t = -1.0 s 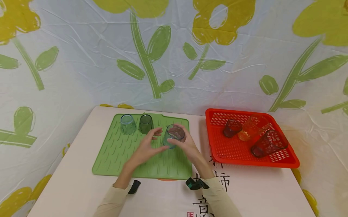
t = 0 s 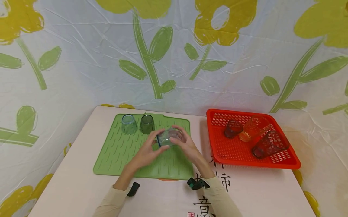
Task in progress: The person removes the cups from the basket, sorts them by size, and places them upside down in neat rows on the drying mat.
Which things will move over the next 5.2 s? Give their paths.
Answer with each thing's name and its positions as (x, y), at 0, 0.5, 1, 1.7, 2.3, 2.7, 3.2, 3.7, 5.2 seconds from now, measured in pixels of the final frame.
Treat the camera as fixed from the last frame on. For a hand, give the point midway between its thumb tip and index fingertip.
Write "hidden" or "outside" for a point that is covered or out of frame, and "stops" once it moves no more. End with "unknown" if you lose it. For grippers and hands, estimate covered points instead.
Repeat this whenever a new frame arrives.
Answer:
small blue glass cup: (170, 137) (169, 139) (168, 139) (170, 134) (169, 125) (168, 123) (165, 124) stops
left hand: (167, 139) (165, 137) (171, 138) (160, 134) (144, 136) (135, 137) (121, 139) (115, 139) (113, 139)
right hand: (172, 133) (170, 141) (163, 141) (165, 135) (164, 124) (164, 122) (162, 123) (161, 123) (176, 122)

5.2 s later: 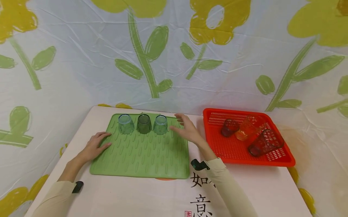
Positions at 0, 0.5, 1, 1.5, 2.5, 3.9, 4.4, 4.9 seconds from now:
small dark gray glass cup: (229, 128) (229, 128) (229, 128) (229, 128) (226, 127) (224, 125) (221, 124) (217, 124)
right hand: (173, 121) (190, 116) (209, 112) (222, 114) (228, 127) (223, 123) (219, 121) (215, 120)

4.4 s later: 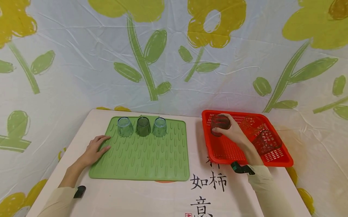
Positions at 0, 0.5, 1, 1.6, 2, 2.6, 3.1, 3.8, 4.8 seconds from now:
small dark gray glass cup: (220, 125) (216, 125) (204, 127) (188, 133) (181, 135) (170, 138) (168, 139) (169, 142) (169, 142)
left hand: (109, 143) (110, 142) (120, 137) (136, 137) (148, 137) (165, 141) (167, 142) (164, 140) (171, 141)
right hand: (217, 122) (214, 122) (201, 125) (185, 131) (178, 134) (168, 135) (168, 134) (171, 139) (164, 143)

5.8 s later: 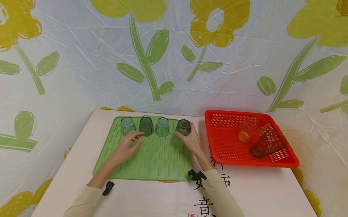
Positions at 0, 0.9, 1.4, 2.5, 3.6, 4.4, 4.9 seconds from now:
left hand: (144, 139) (120, 142) (114, 143) stops
right hand: (180, 127) (180, 124) (177, 125) (182, 132) (181, 143) (217, 130) (245, 125)

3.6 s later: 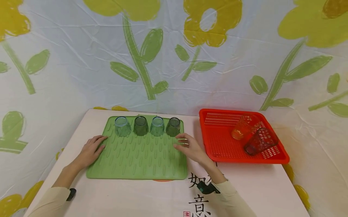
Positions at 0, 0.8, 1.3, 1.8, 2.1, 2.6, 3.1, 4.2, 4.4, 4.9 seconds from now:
tall dark gray glass: (260, 142) (260, 142) (260, 142) (260, 142) (260, 142) (261, 139) (263, 140) (253, 130) (247, 127) (234, 122)
right hand: (176, 142) (211, 129) (238, 123) (262, 123) (267, 129) (266, 134) (266, 135) (256, 123) (250, 122) (236, 121)

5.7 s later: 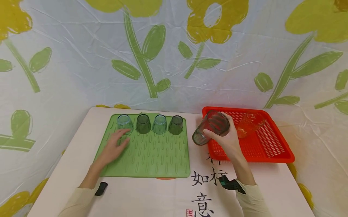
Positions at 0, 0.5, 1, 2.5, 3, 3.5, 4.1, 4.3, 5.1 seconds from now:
tall dark gray glass: (210, 128) (195, 130) (181, 134) (166, 139) (165, 142) (167, 141) (161, 140) (156, 139) (140, 145)
left hand: (130, 135) (144, 134) (159, 137) (157, 134) (169, 137) (174, 140) (155, 136) (147, 137) (122, 136)
right hand: (213, 122) (197, 125) (184, 128) (175, 140) (167, 148) (163, 143) (155, 142) (152, 141) (135, 145)

